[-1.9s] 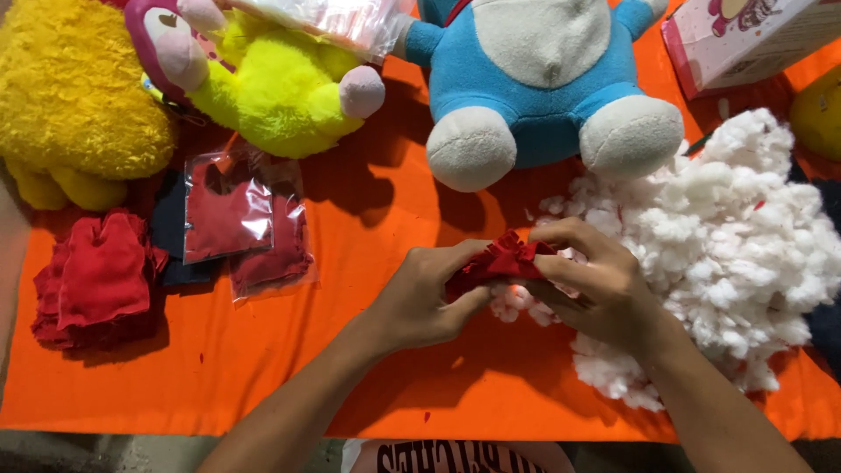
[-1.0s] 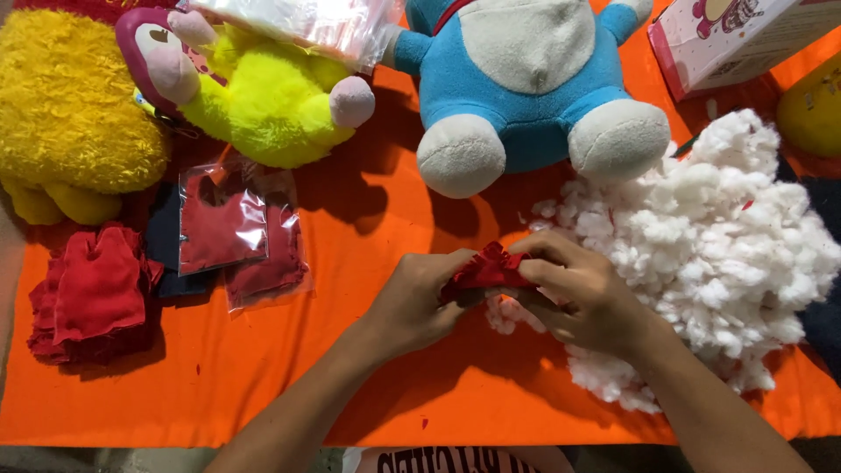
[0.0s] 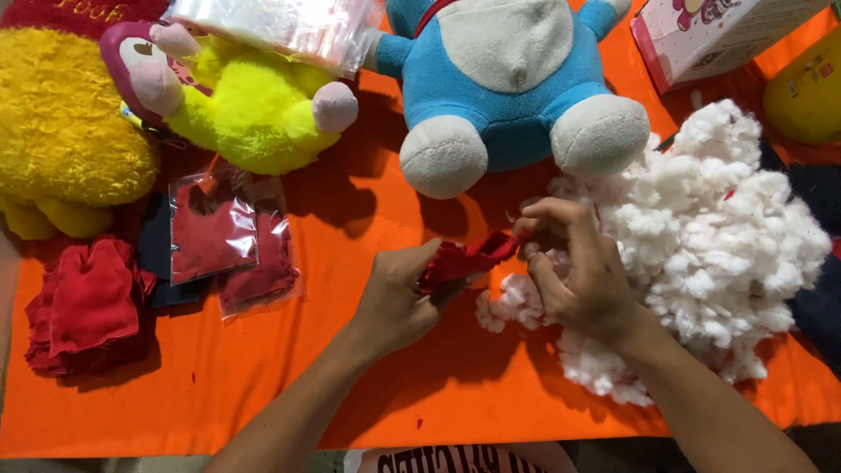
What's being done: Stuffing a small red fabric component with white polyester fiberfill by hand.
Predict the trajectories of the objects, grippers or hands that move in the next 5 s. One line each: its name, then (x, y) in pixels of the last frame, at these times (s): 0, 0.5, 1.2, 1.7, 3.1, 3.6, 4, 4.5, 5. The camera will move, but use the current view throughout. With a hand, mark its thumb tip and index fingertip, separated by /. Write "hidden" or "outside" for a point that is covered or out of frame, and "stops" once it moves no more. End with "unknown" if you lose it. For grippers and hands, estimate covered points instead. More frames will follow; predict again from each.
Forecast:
small red fabric pouch: (465, 260) (453, 245) (449, 242) (449, 242) (437, 234) (439, 235) (444, 240) (445, 242) (452, 246)
tuft of white fiberfill: (502, 305) (502, 305) (492, 294) (498, 267) (492, 281) (481, 289) (480, 279) (479, 267) (482, 260)
left hand: (472, 272)/(472, 268) (465, 259)/(457, 268) (459, 253)/(445, 267) (459, 254)/(448, 268) (451, 246)/(433, 268) (454, 247)/(436, 270) (456, 250)/(436, 274) (456, 252)/(437, 274) (457, 252)/(446, 272)
right hand: (529, 254)/(520, 212) (492, 279)/(485, 268) (485, 286)/(481, 272) (500, 273)/(489, 258) (495, 289)/(504, 293) (492, 294)/(481, 288) (492, 282)/(493, 275) (494, 272)/(486, 268) (503, 268)/(494, 262)

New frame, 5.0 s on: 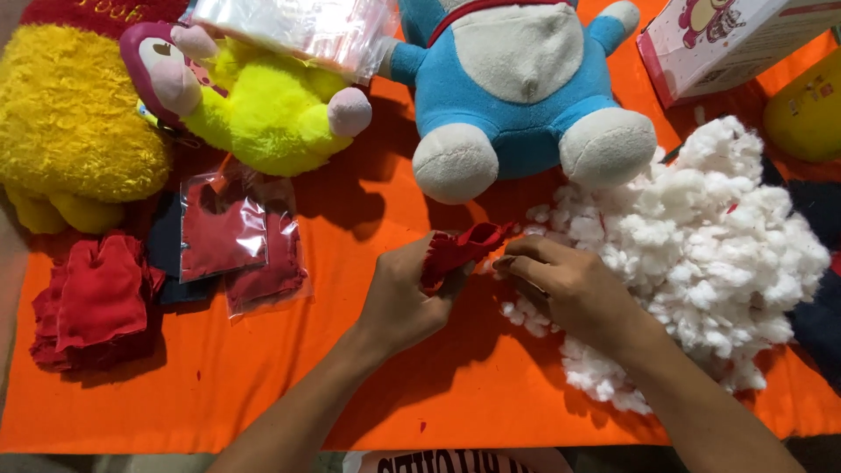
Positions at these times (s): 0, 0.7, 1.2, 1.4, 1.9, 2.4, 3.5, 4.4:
small red fabric pouch: (461, 252) (465, 258) (472, 262) (473, 264) (473, 272) (478, 278) (470, 276) (480, 281)
tuft of white fiberfill: (489, 267) (509, 253) (516, 256) (519, 257) (527, 261) hidden (511, 266) hidden
left hand: (466, 259)/(455, 277) (467, 270)/(470, 274) (470, 275)/(481, 262) (470, 276)/(480, 257) (466, 284)/(482, 252) (471, 287)/(487, 256) (472, 288)/(485, 256) (476, 292)/(492, 260)
right hand: (508, 275)/(500, 270) (518, 243)/(506, 245) (569, 257)/(548, 274) (592, 246)/(555, 270) (524, 255)/(531, 237) (513, 285)/(505, 280) (518, 271)/(514, 257) (501, 288)/(500, 274)

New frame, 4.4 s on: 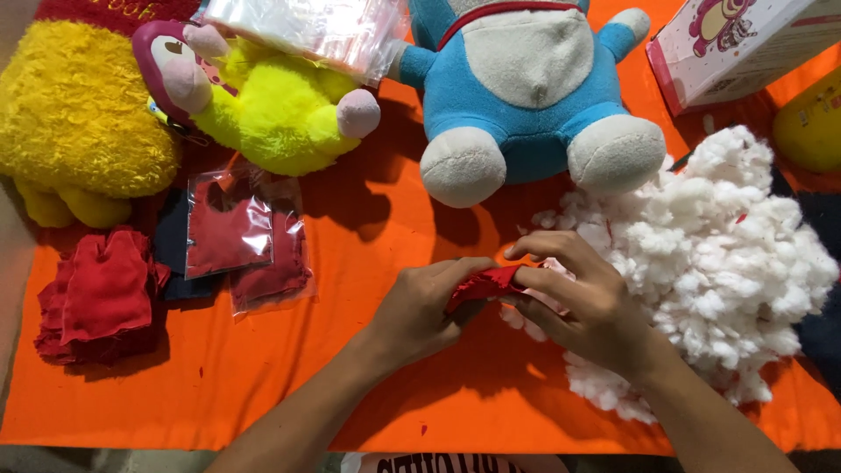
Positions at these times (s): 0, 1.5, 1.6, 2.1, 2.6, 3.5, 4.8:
right hand: (508, 291)/(507, 277) (528, 270)/(519, 269) (524, 273)/(514, 270) (515, 306)/(507, 293) (511, 305)/(507, 294) (511, 313)/(517, 305) (507, 279)/(524, 289)

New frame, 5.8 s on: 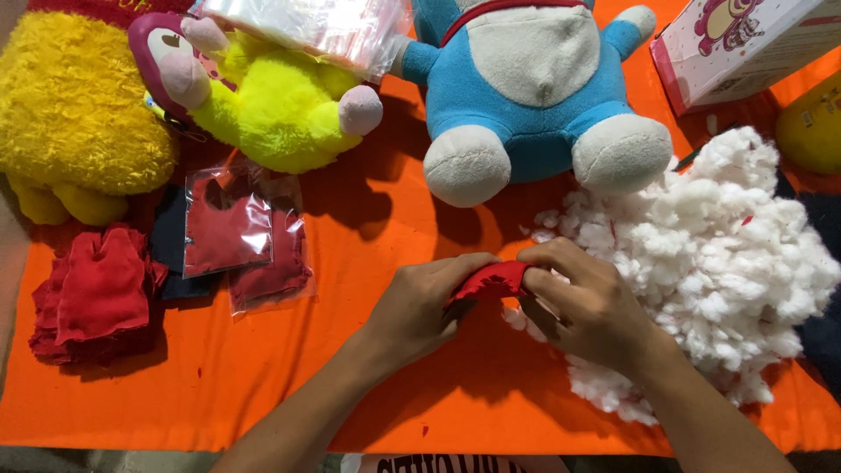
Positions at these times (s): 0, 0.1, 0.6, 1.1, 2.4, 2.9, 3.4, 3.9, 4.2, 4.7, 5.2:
small red fabric pouch: (491, 280) (497, 283) (494, 289) (500, 291) (483, 259) (471, 232) (461, 235) (479, 246) stops
left hand: (476, 294)/(499, 261) (476, 297)/(500, 263) (494, 304)/(508, 277) (508, 299)/(491, 306) (491, 271)/(472, 286) (462, 258)/(470, 269) (445, 246)/(463, 252) (472, 256)/(476, 280) (468, 252)/(463, 286) (477, 256)/(470, 287) (476, 255)/(470, 285)
right hand: (511, 287)/(524, 294) (508, 295)/(524, 302) (516, 317)/(522, 299) (524, 323)/(520, 310) (515, 290)/(521, 273) (512, 305)/(507, 284) (520, 275)/(509, 259) (531, 256)/(527, 249) (541, 254)/(517, 232) (521, 269)/(524, 264) (527, 270)/(521, 258)

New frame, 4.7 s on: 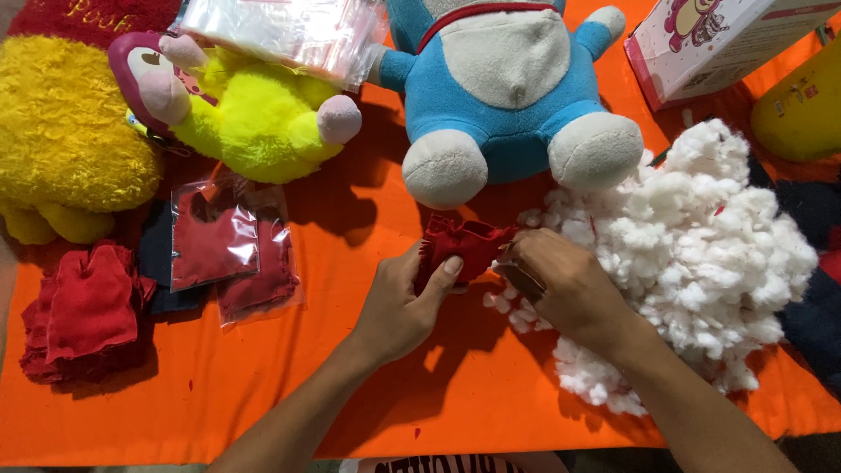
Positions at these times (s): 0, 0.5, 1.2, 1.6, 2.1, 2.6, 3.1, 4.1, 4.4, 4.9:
small red fabric pouch: (463, 250) (462, 249) (461, 247) (461, 247) (461, 248) (463, 247) (462, 249) (472, 265) (473, 272) (478, 275)
tuft of white fiberfill: (498, 264) (498, 262) (498, 262) (496, 268) (494, 269) (496, 272) (523, 239) (523, 249) (505, 262) hidden
left hand: (456, 258)/(451, 289) (455, 257)/(451, 287) (451, 258)/(452, 282) (453, 258)/(452, 283) (454, 258)/(449, 286) (456, 259)/(445, 292) (456, 257)/(446, 292) (467, 273)/(466, 273) (471, 285)/(475, 254) (479, 290)/(482, 277)
right hand: (504, 268)/(506, 264) (510, 269)/(504, 258) (515, 264)/(506, 255) (520, 262)/(504, 252) (506, 268)/(512, 269) (508, 260)/(500, 257) (526, 243)/(509, 212) (533, 242)/(534, 236) (509, 268)/(512, 255) (503, 307)/(504, 290)

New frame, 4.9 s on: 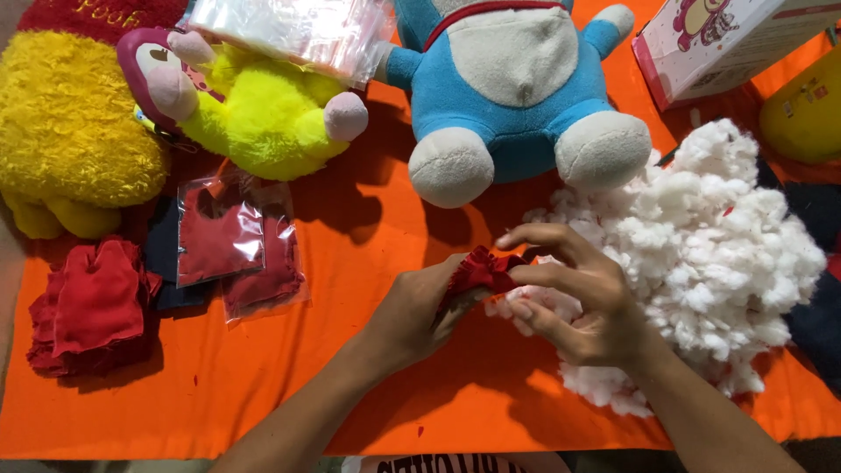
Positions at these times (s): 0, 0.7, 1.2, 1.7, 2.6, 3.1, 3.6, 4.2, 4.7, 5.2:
left hand: (484, 289)/(487, 275) (490, 303)/(493, 272) (484, 291)/(486, 287) (478, 282)/(484, 280) (486, 300)/(492, 271) (477, 293)/(490, 259) (475, 295)/(491, 261) (472, 294)/(490, 268) (474, 292)/(488, 260) (473, 282)/(481, 269)
right hand: (509, 306)/(510, 288) (505, 306)/(513, 310) (497, 301)/(491, 282) (492, 303)/(489, 287) (491, 290)/(501, 278) (501, 283)/(520, 274) (503, 290)/(508, 285) (501, 288)/(505, 296) (496, 287)/(504, 278) (494, 288)/(501, 263)

